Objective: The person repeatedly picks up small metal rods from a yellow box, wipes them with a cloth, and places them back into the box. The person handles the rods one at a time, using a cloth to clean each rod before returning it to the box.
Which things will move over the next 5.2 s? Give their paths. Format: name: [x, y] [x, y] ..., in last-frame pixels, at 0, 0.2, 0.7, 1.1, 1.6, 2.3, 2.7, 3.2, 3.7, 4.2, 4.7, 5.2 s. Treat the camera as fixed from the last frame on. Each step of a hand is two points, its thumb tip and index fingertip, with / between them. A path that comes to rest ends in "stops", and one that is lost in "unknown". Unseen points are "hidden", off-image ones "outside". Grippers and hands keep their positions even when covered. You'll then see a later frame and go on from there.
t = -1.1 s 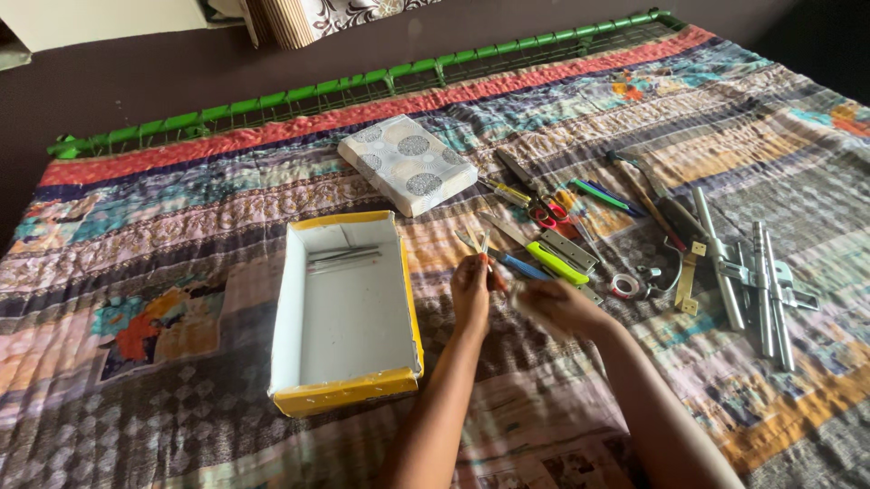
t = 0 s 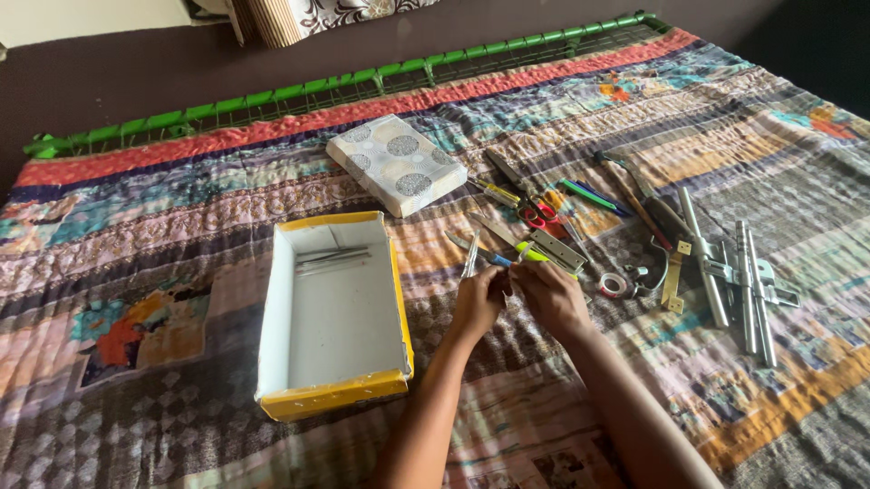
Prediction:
small pale wiping cloth: [527, 272] [550, 255] [522, 280] [522, 283] [515, 293] [527, 309] [524, 318] [543, 305] [542, 305] [536, 254] [534, 266] [527, 267]
small thin metal rod: [514, 269] [525, 266] [519, 263] [510, 269] [504, 272] [514, 281] [488, 277] [518, 275] [523, 282] [520, 255] [519, 275] [514, 271]
left hand: [500, 288]/[514, 278] [514, 285]/[523, 285] [513, 279]/[504, 259] [493, 270]/[501, 248] [493, 258]/[495, 258] [502, 262]/[507, 263] [467, 256]/[476, 259] [516, 274]/[525, 271] [517, 271]/[522, 268] [514, 278]/[510, 285] [517, 288]/[521, 275] [512, 287]/[516, 278]
right hand: [520, 282]/[514, 269] [550, 253]/[553, 243] [526, 262]/[511, 262] [525, 272]/[514, 279] [505, 283]/[501, 293] [522, 294]/[516, 293] [516, 310]/[514, 316] [545, 280]/[527, 279] [543, 291]/[526, 284] [536, 263]/[543, 240] [531, 272]/[524, 259] [525, 279]/[519, 261]

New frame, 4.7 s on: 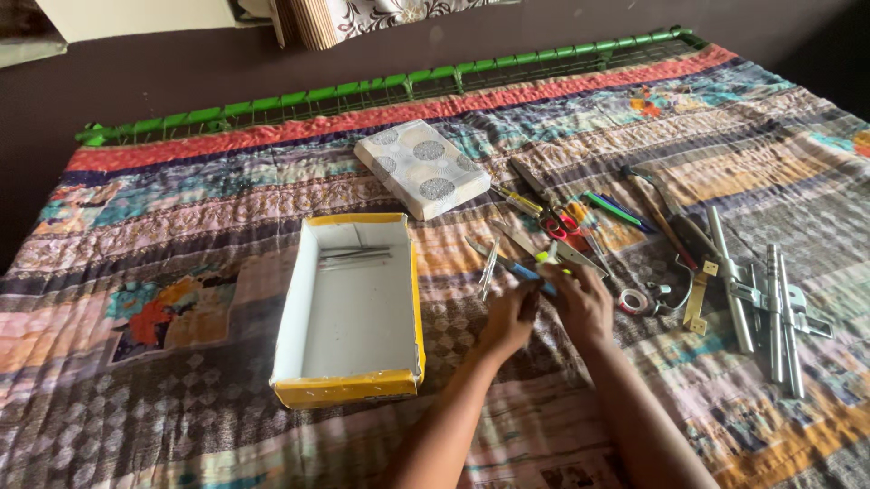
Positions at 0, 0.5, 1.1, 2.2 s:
small pale wiping cloth: [555, 274] [548, 275] [540, 294] [532, 301]
small thin metal rod: [538, 283] [534, 278] [529, 258] [520, 279]
left hand: [536, 295]/[540, 283] [531, 294]/[536, 285] [530, 284]/[523, 277] [517, 277]/[519, 272]
right hand: [552, 280]/[544, 266] [544, 287]/[540, 268] [547, 277]/[531, 266] [523, 294]/[523, 297]

